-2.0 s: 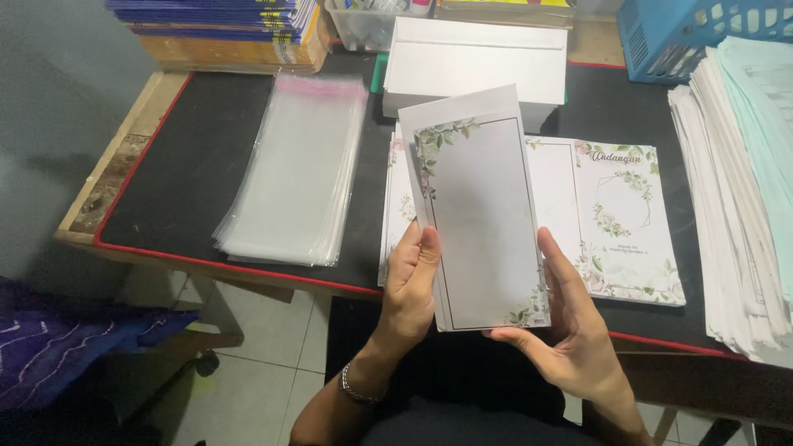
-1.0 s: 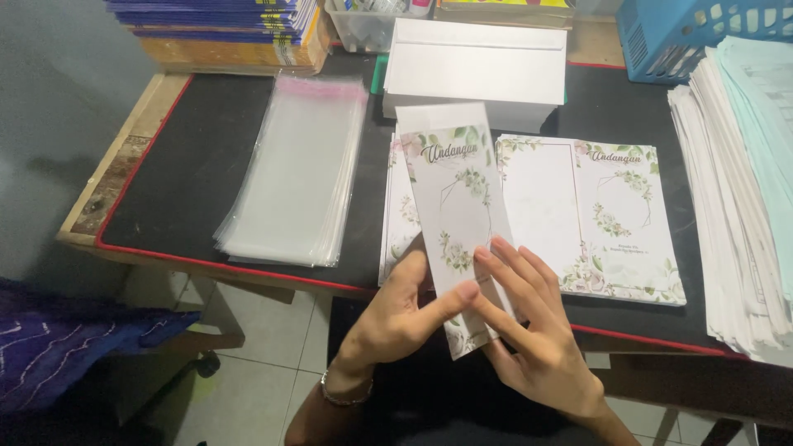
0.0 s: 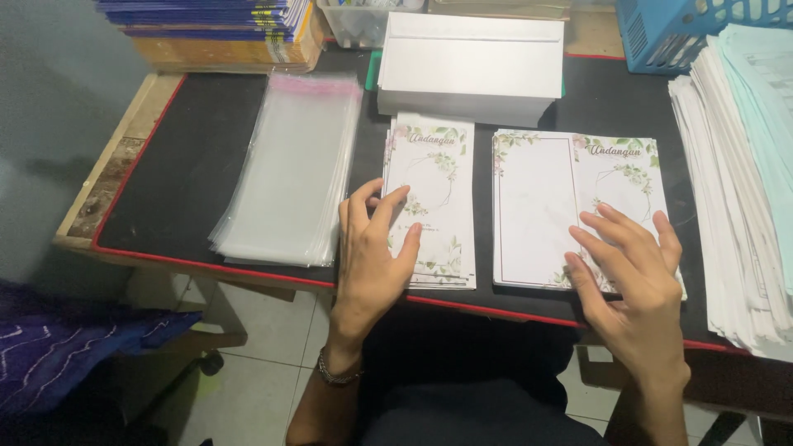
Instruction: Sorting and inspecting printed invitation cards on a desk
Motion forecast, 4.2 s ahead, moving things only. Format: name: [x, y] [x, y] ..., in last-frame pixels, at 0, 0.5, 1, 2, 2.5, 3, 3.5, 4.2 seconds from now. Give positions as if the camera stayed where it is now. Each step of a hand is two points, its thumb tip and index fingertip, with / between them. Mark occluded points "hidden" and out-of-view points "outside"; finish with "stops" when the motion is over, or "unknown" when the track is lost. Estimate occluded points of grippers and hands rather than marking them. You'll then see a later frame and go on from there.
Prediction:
left hand: [415, 229]/[408, 190] [419, 236]/[401, 195] [430, 239]/[401, 189] [416, 215]/[407, 186] [419, 218]/[411, 191] [421, 220]/[409, 193] [505, 284]/[494, 279] [554, 291]/[569, 266]
right hand: [569, 259]/[571, 240] [569, 261]/[572, 241] [584, 310]/[590, 245] [609, 255]/[590, 260] [607, 275]/[597, 249] [581, 284]/[569, 234] [595, 283]/[576, 232] [597, 258]/[594, 228]

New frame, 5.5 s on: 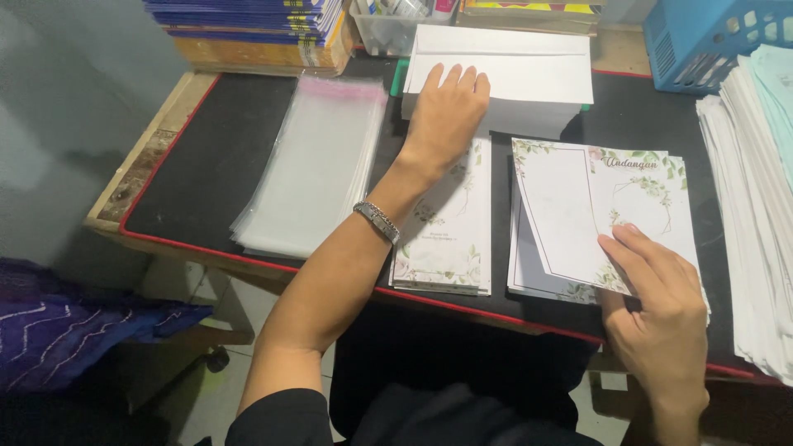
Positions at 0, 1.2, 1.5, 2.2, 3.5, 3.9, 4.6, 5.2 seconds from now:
floral invitation card: [600, 219] [596, 219] [596, 219] [664, 224] [492, 243] [504, 225] [498, 222] [531, 238]
white envelope: [499, 66] [514, 42] [479, 18] [478, 195] [478, 216] [504, 212] [495, 206] [538, 217]
left hand: [457, 100]/[474, 96] [437, 56]/[462, 57] [458, 37]/[459, 22] [441, 220]/[456, 191] [442, 223]/[455, 188] [440, 226]/[438, 257] [472, 238]/[469, 215] [509, 272]/[503, 211]
right hand: [616, 285]/[603, 241] [610, 282]/[601, 240] [606, 280]/[601, 243] [661, 269]/[723, 250] [520, 348]/[530, 269] [519, 341]/[533, 273] [507, 356]/[581, 262] [517, 343]/[531, 304]

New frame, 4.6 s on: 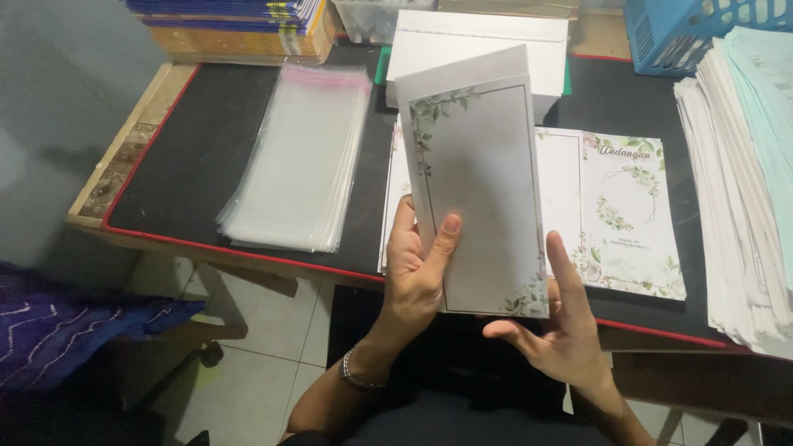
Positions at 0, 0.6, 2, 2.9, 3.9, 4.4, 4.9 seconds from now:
floral invitation card: [480, 202] [510, 216] [434, 199] [410, 149] [468, 170] [437, 173] [439, 174]
white envelope: [472, 183] [510, 191] hidden hidden hidden hidden hidden
stack of folded invitations with envelopes: [399, 186] [399, 186] [433, 196] [412, 130] [471, 154] [440, 157] [441, 161]
left hand: [453, 218]/[450, 196] [488, 249]/[482, 190] [428, 178]/[389, 178] [401, 172]/[369, 135] [439, 187]/[421, 152] [430, 169]/[348, 89] [444, 153]/[411, 86]
right hand: [491, 332]/[560, 239] [499, 319]/[512, 281] [453, 292]/[454, 266] [468, 249]/[505, 177] [465, 201]/[491, 139] [454, 204]/[467, 154] [447, 209]/[463, 158]

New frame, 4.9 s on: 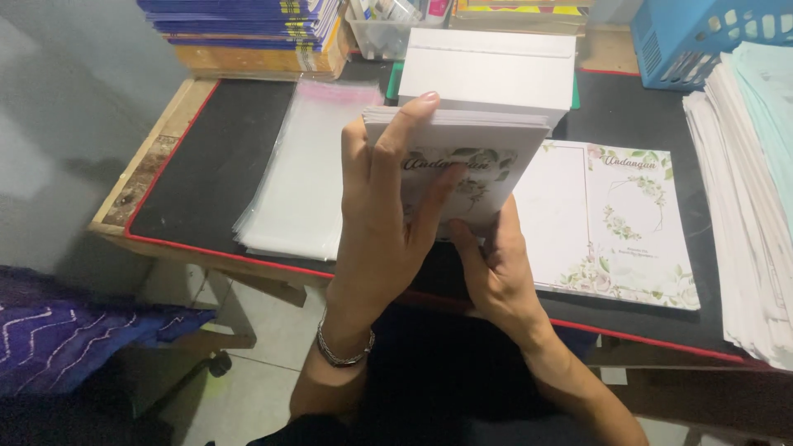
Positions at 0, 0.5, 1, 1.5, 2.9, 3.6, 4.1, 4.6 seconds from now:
floral invitation card: [449, 188] [442, 177] [437, 182] [432, 210] [432, 210] [432, 210] [432, 210] hidden
stack of folded invitations with envelopes: [451, 176] [446, 160] [439, 177] [432, 207] stops
floral invitation card: [593, 223] [593, 223] [593, 223] [593, 223] [592, 220] [590, 224] [589, 223] [612, 222]
white envelope: [487, 69] [487, 69] [487, 69] [487, 69] [483, 76] [487, 67] [509, 19] [425, 181]
left hand: [454, 168]/[423, 106] [433, 223]/[411, 191] [429, 217]/[394, 164] [426, 235]/[411, 193] [479, 106]/[483, 55] [489, 89]/[479, 87] [451, 56]/[483, 29] [434, 203]/[448, 206]
right hand: [457, 221]/[472, 172] [463, 232]/[475, 201] [454, 222]/[458, 194] [448, 246]/[450, 223] [591, 300]/[573, 248] [589, 297]/[581, 272] [637, 310]/[597, 243] [677, 307]/[660, 235]

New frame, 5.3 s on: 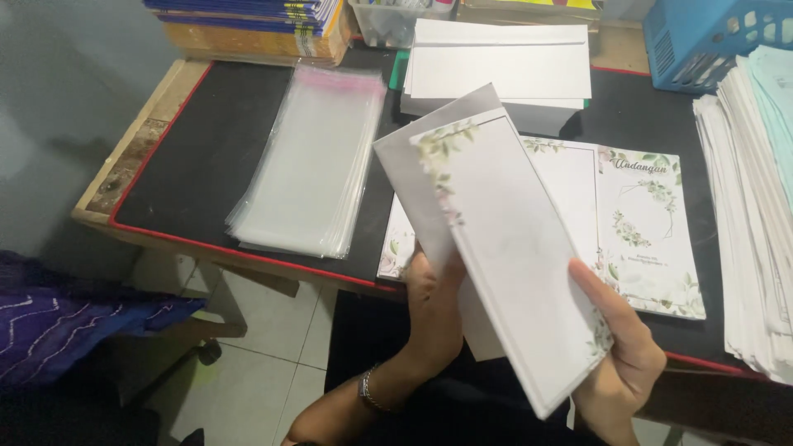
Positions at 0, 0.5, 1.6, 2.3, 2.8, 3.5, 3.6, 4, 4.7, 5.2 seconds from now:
floral invitation card: [514, 254] [470, 230] [474, 242] [469, 238] [467, 223] [475, 212] [473, 213] [458, 204] [485, 219] [428, 188]
white envelope: [458, 211] [461, 211] [468, 226] [464, 221] [461, 208] [470, 197] [468, 199] [449, 189] [485, 205] [431, 176]
left hand: [464, 247]/[462, 238] [414, 203]/[434, 208] [413, 199]/[436, 227] [408, 198]/[417, 235] [434, 201]/[438, 182] [472, 226]/[424, 168] [470, 223]/[429, 168] [458, 217]/[397, 171] [440, 237]/[494, 211] [406, 192]/[376, 148]
right hand: [577, 329]/[582, 274] [502, 348]/[510, 275] [508, 364]/[509, 290] [507, 360]/[533, 252] [508, 331]/[534, 250] [505, 324]/[530, 271] [503, 320]/[528, 266] [506, 327]/[554, 243] [511, 319]/[485, 290] [486, 289]/[478, 265]

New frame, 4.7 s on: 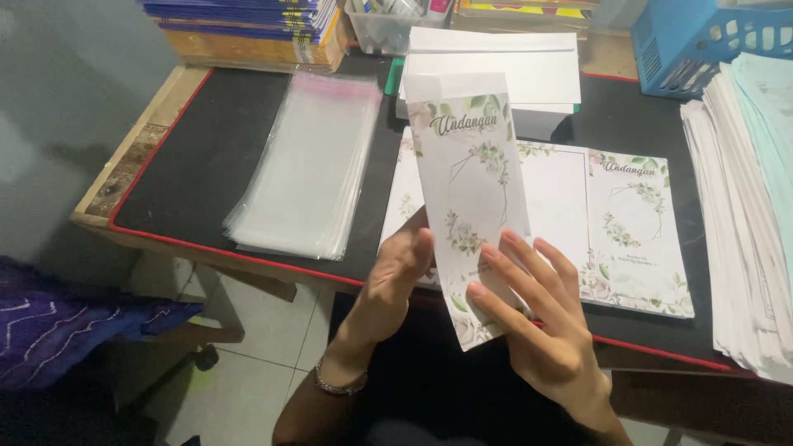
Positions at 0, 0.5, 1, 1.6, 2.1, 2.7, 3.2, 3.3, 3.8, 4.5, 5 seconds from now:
floral invitation card: [475, 217] [421, 189] [426, 199] [433, 213] stops
white envelope: [471, 201] [422, 176] hidden hidden hidden hidden hidden hidden hidden hidden hidden
left hand: [430, 234]/[483, 209] [399, 192]/[370, 150] [405, 200]/[407, 181] [413, 211]/[404, 187] [416, 216]/[405, 187] [417, 216]/[406, 187] [418, 219]/[406, 189] [417, 218]/[407, 189] [446, 164]/[422, 139] [486, 104]/[493, 56] [444, 83]/[495, 68]
right hand: [500, 314]/[476, 287] [478, 286]/[469, 263] [464, 292]/[463, 269] [460, 292]/[463, 272] [462, 290]/[462, 275] [461, 291]/[462, 277] [526, 290]/[527, 267] [557, 298]/[565, 256] [596, 316]/[596, 260] [601, 317]/[585, 272] [600, 298]/[591, 286]

